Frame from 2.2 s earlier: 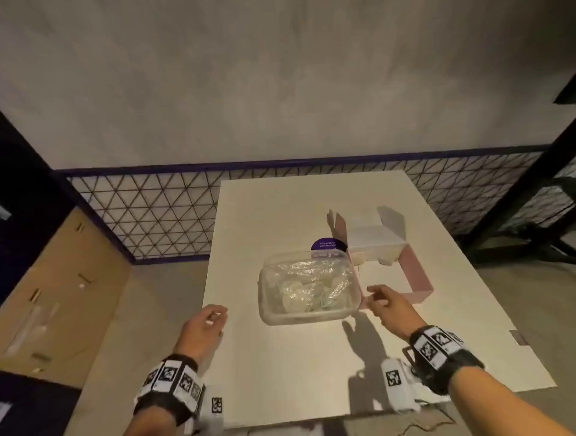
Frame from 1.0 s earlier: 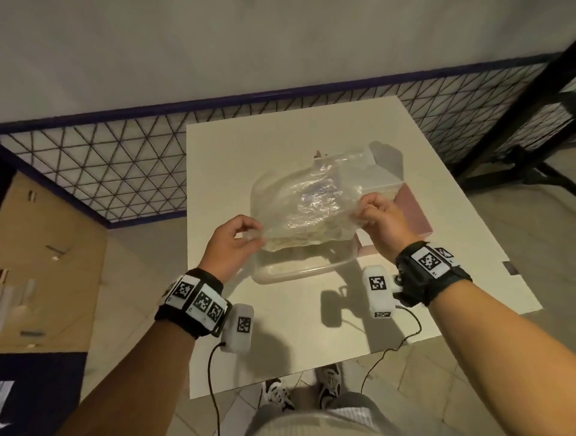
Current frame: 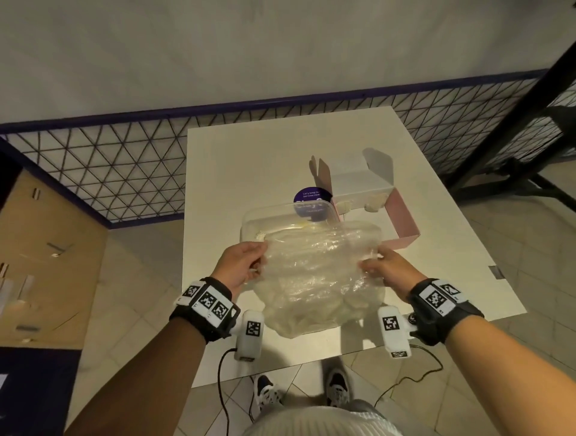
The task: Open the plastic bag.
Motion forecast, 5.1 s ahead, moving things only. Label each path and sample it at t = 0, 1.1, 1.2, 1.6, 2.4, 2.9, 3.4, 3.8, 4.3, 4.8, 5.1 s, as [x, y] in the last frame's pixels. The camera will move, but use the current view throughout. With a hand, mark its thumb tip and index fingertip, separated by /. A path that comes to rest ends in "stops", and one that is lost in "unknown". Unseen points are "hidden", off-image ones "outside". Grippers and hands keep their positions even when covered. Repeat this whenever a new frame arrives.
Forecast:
clear plastic zip bag: [315, 279] [301, 273] [301, 274] [293, 276] [295, 279] [297, 274] [306, 283] [305, 287] [310, 264] [312, 270] [314, 274]
left hand: [267, 245]/[268, 248] [273, 208]/[273, 208] [273, 209]/[273, 209] [270, 214]/[271, 215] [269, 233]/[266, 230] [251, 231]/[246, 228] [265, 263]/[264, 258] [258, 248]/[247, 252] [259, 230]/[260, 230] [270, 243]/[272, 240] [289, 273]/[277, 258]
right hand: [357, 262]/[360, 252] [275, 214]/[278, 210] [275, 214]/[278, 211] [274, 224]/[281, 225] [288, 236]/[295, 233] [359, 233]/[360, 231] [361, 241]/[356, 232] [364, 260]/[365, 249] [376, 233]/[364, 225] [359, 251]/[353, 251] [359, 250]/[347, 251]

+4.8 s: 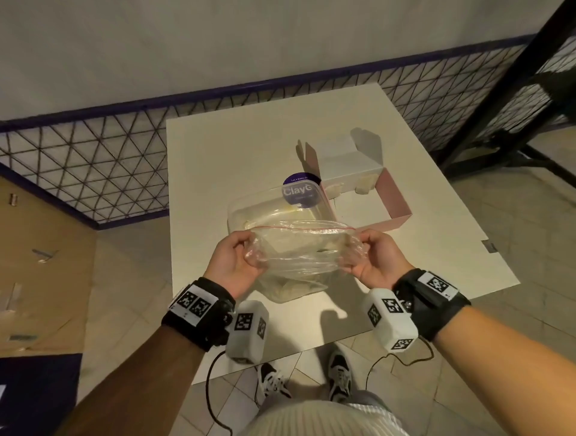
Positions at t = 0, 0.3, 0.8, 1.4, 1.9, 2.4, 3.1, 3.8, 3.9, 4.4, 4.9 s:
clear plastic zip bag: [302, 259] [305, 263] [303, 269] [302, 275] [304, 279] [305, 281] [310, 287] [312, 292] [315, 294] [310, 290] [307, 284]
left hand: [256, 234]/[259, 232] [279, 264]/[266, 249] [263, 246]/[267, 239] [263, 267]/[271, 259] [287, 280]/[287, 275] [276, 263]/[283, 266] [283, 287]/[270, 266] [284, 309]/[285, 269] [287, 319]/[288, 267] [291, 320]/[293, 254] [295, 302]/[284, 254]
right hand: [349, 236]/[343, 237] [350, 235]/[338, 237] [343, 257]/[334, 255] [329, 282]/[330, 273] [337, 260]/[327, 261] [345, 262]/[332, 259] [339, 286]/[345, 266] [342, 289]/[335, 283] [335, 300]/[333, 277] [332, 306]/[325, 256] [327, 291]/[318, 259]

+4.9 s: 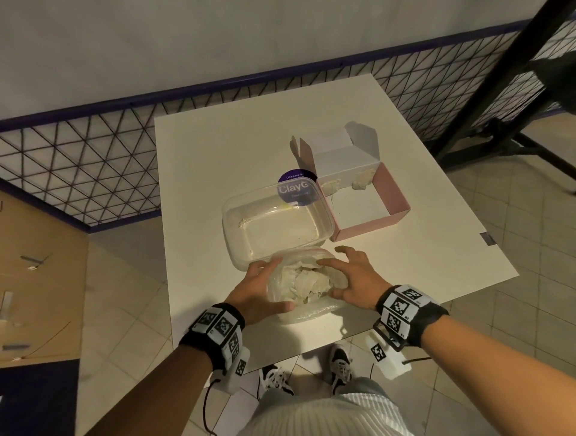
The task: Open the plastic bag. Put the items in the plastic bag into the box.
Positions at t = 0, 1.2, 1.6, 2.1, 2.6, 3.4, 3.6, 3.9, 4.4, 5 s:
bunch of white tea bags: hidden [299, 269] [305, 256] [319, 263] [300, 249] [271, 248] [276, 245] [298, 239] [293, 239] [272, 246]
left hand: [295, 306]/[282, 256] [290, 267]/[287, 248] [296, 245]/[292, 257] [314, 248]/[312, 261] [295, 253]/[282, 257] [270, 242]/[268, 234] [282, 241]/[270, 227] [299, 240]/[294, 235] [288, 239]/[284, 233] [270, 243]/[264, 234]
right hand: [327, 292]/[317, 259] [311, 258]/[313, 258] [320, 256]/[320, 253] [314, 264]/[317, 246] [311, 251]/[314, 237] [314, 270]/[320, 266] [324, 249]/[322, 241] [313, 236]/[318, 232] [298, 245]/[306, 242] [314, 268]/[331, 266]

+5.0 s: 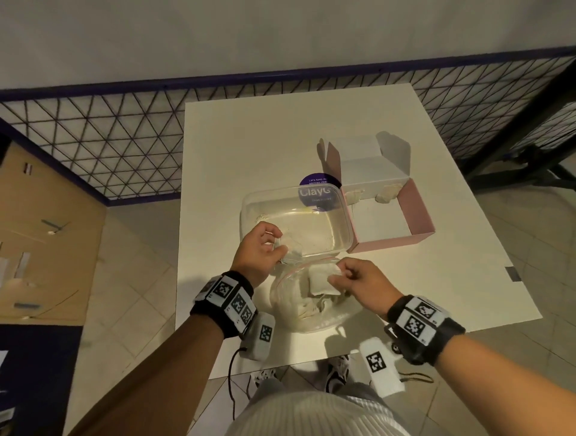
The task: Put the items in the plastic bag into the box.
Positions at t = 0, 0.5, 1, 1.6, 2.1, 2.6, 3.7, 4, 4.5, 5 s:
bunch of white tea bags: [288, 250] [304, 248] [314, 269] [294, 257] [307, 241] [305, 236] [311, 239] [310, 242] [292, 257] [282, 251]
left hand: [286, 247]/[281, 237] [296, 244]/[303, 240] [306, 265]/[313, 261] [285, 254]/[293, 249] [291, 245]/[296, 240] [293, 237]/[294, 228] [299, 240]/[301, 232] [303, 243]/[303, 235] [287, 254]/[292, 246] [277, 247]/[283, 240]
right hand: [328, 279]/[346, 280] [328, 275]/[329, 277] [324, 257]/[323, 252] [328, 268]/[330, 274] [351, 235]/[354, 236] [318, 241]/[324, 238] [314, 255]/[312, 253] [309, 251]/[308, 254] [323, 276]/[320, 280] [317, 282]/[324, 285]

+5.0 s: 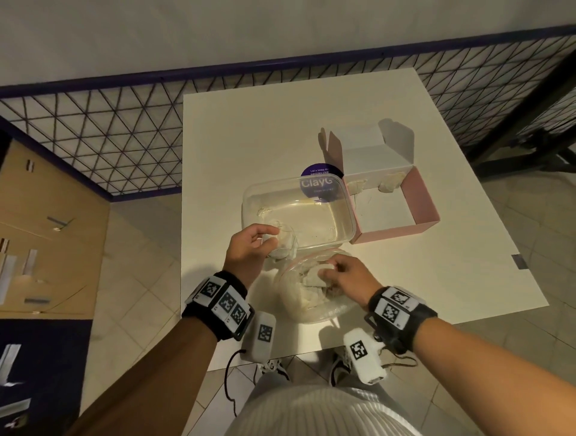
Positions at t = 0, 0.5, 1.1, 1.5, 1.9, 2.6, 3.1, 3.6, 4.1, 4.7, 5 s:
bunch of white tea bags: [284, 243] [300, 240] [308, 243] [304, 236] [302, 224] [297, 230] [293, 233] [299, 229] [303, 226] [290, 226] [297, 223]
white tea bag: hidden hidden hidden [336, 254] [341, 235] [358, 269] [356, 284] [362, 239] [336, 224] [347, 235] [366, 224]
left hand: [278, 240]/[284, 232] [289, 236]/[292, 228] [294, 236]/[295, 231] [289, 230]/[290, 222] [289, 221]/[288, 211] [286, 226]/[283, 215] [283, 227]/[281, 218] [288, 225]/[286, 216] [296, 223]/[289, 212] [282, 224]/[278, 213] [286, 219]/[283, 208]
right hand: [319, 273]/[327, 277] [340, 255]/[342, 256] [342, 268]/[343, 235] [341, 247]/[341, 241] [348, 238]/[346, 203] [352, 259]/[335, 217] [349, 271]/[326, 238] [361, 245]/[353, 200] [322, 241]/[333, 207] [347, 234]/[344, 224] [369, 209]/[371, 222]

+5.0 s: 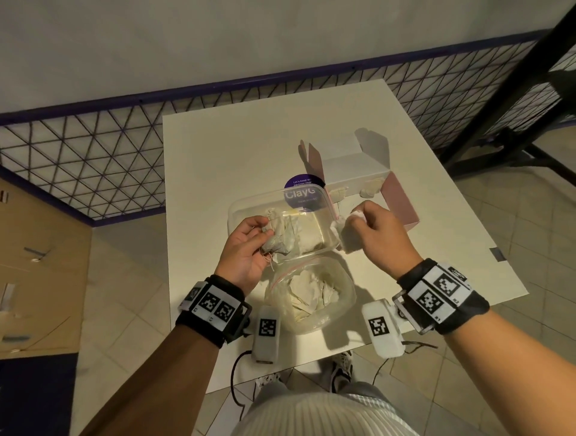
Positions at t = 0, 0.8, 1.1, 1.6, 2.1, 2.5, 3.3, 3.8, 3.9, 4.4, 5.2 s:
bunch of white tea bags: [282, 235] [296, 235] [300, 243] [299, 269] [297, 275] [294, 268] [300, 261] [326, 250] [326, 251] [365, 194] [372, 186]
white tea bag: [347, 231] [310, 235] [314, 245] [359, 201] [339, 201] stops
left hand: [271, 232]/[268, 222] [292, 236]/[290, 227] [298, 242]/[297, 233] [298, 270]/[297, 246] [294, 278]/[292, 274] [291, 271]/[291, 263] [298, 267]/[296, 260] [324, 256]/[323, 249] [331, 258]/[330, 249] [331, 272]/[326, 264] [313, 275]/[315, 270]
right hand: [350, 216]/[353, 228] [314, 230]/[308, 243] [317, 237]/[320, 246] [368, 193]/[371, 199] [346, 196]/[350, 201] [348, 200]/[349, 199] [349, 193]/[350, 184] [324, 244]/[325, 241] [326, 245]/[328, 241] [374, 189]/[375, 186] [378, 177]/[377, 181]

